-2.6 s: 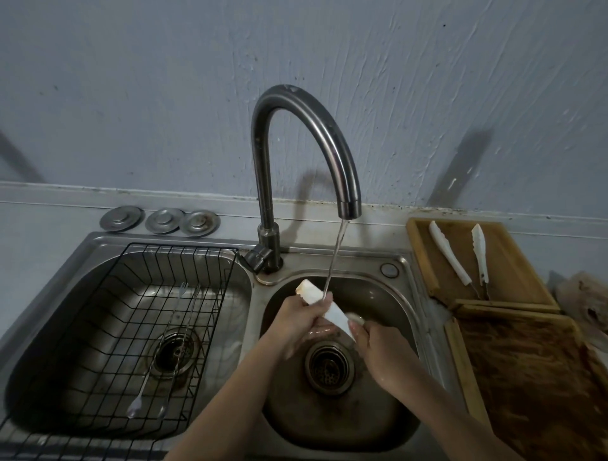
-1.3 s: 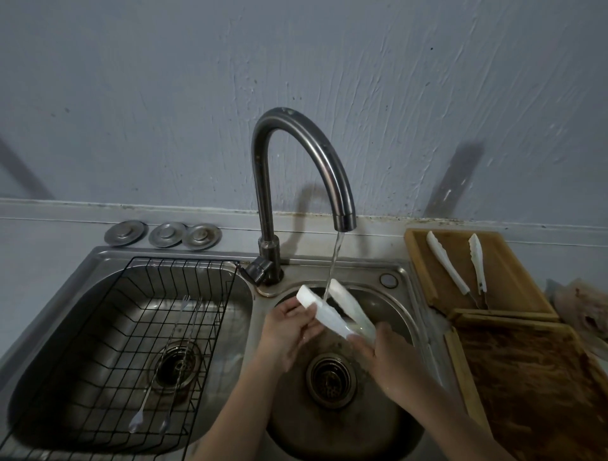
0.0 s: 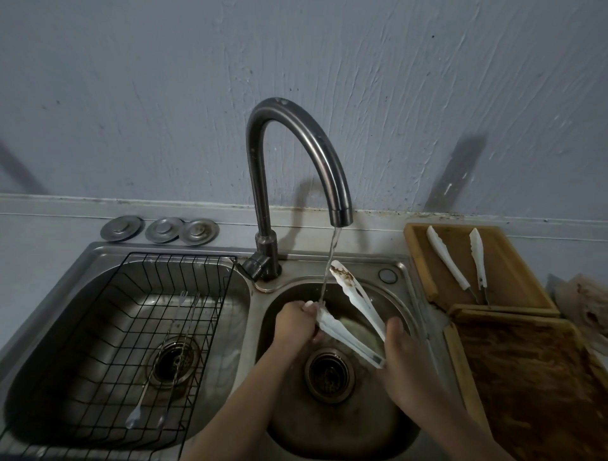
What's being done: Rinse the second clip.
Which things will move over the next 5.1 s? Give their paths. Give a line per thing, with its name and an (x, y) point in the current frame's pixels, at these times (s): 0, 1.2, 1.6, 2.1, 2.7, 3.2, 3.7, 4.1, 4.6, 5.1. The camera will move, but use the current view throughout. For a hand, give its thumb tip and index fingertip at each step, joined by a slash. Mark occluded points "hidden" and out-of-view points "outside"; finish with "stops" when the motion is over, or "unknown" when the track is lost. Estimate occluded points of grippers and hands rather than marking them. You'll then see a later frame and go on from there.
white plastic tongs: (353, 318) (334, 305) (332, 312) (331, 328) (349, 334) (351, 326) (350, 325) (352, 324) (349, 324) (332, 331)
left hand: (312, 304)/(319, 318) (346, 329)/(336, 314) (337, 307)/(341, 314) (311, 297)/(313, 304) (341, 316)/(327, 314) (336, 315)/(323, 301) (337, 312)/(323, 300) (335, 310)/(326, 298) (338, 311)/(327, 306) (309, 306)/(312, 300)
right hand: (374, 356)/(379, 331) (333, 340)/(341, 329) (334, 338)/(338, 331) (342, 354)/(345, 353) (367, 361)/(365, 358) (369, 353)/(366, 345) (368, 354)/(366, 347) (369, 354)/(367, 342) (365, 353)/(364, 346) (344, 354)/(343, 353)

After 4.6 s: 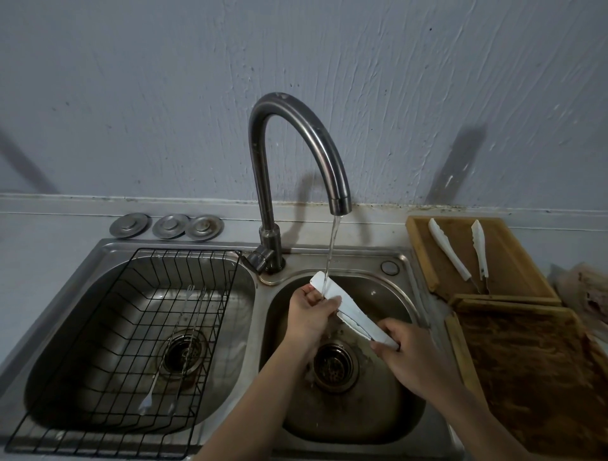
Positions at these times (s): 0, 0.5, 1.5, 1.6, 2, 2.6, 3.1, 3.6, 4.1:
white plastic tongs: (351, 313) (335, 320) (347, 312) (351, 311) (357, 309) (356, 314) (383, 327) (351, 307) (331, 314)
left hand: (340, 301)/(330, 296) (312, 296)/(315, 290) (308, 285)/(320, 290) (318, 292)/(322, 295) (313, 296)/(312, 275) (320, 297)/(325, 292) (339, 305)/(341, 294) (327, 280)/(330, 274) (312, 274)/(305, 270)
right hand: (367, 341)/(366, 333) (346, 342)/(345, 340) (363, 336)/(358, 311) (362, 344)/(354, 319) (361, 334)/(386, 294) (362, 340)/(374, 332) (389, 354)/(403, 361) (353, 340)/(357, 352) (340, 337)/(356, 339)

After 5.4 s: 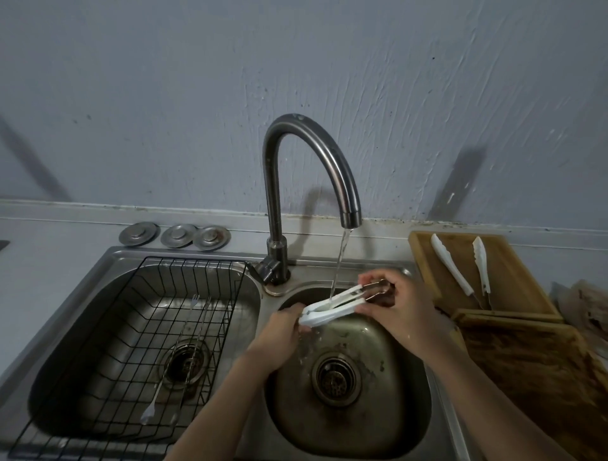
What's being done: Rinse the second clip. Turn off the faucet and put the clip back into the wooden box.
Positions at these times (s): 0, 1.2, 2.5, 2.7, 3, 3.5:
white plastic tongs: (342, 303) (334, 318) (369, 349) (431, 293) (476, 268) (466, 266)
left hand: (305, 323)/(310, 314) (303, 311)/(306, 306) (268, 275)/(251, 260) (332, 294)/(321, 281) (409, 291)/(413, 285) (430, 296)/(444, 287)
right hand: (353, 310)/(358, 281) (345, 331)/(348, 315) (374, 354)/(389, 360) (429, 307)/(444, 313) (471, 279)/(497, 267) (455, 270)/(482, 264)

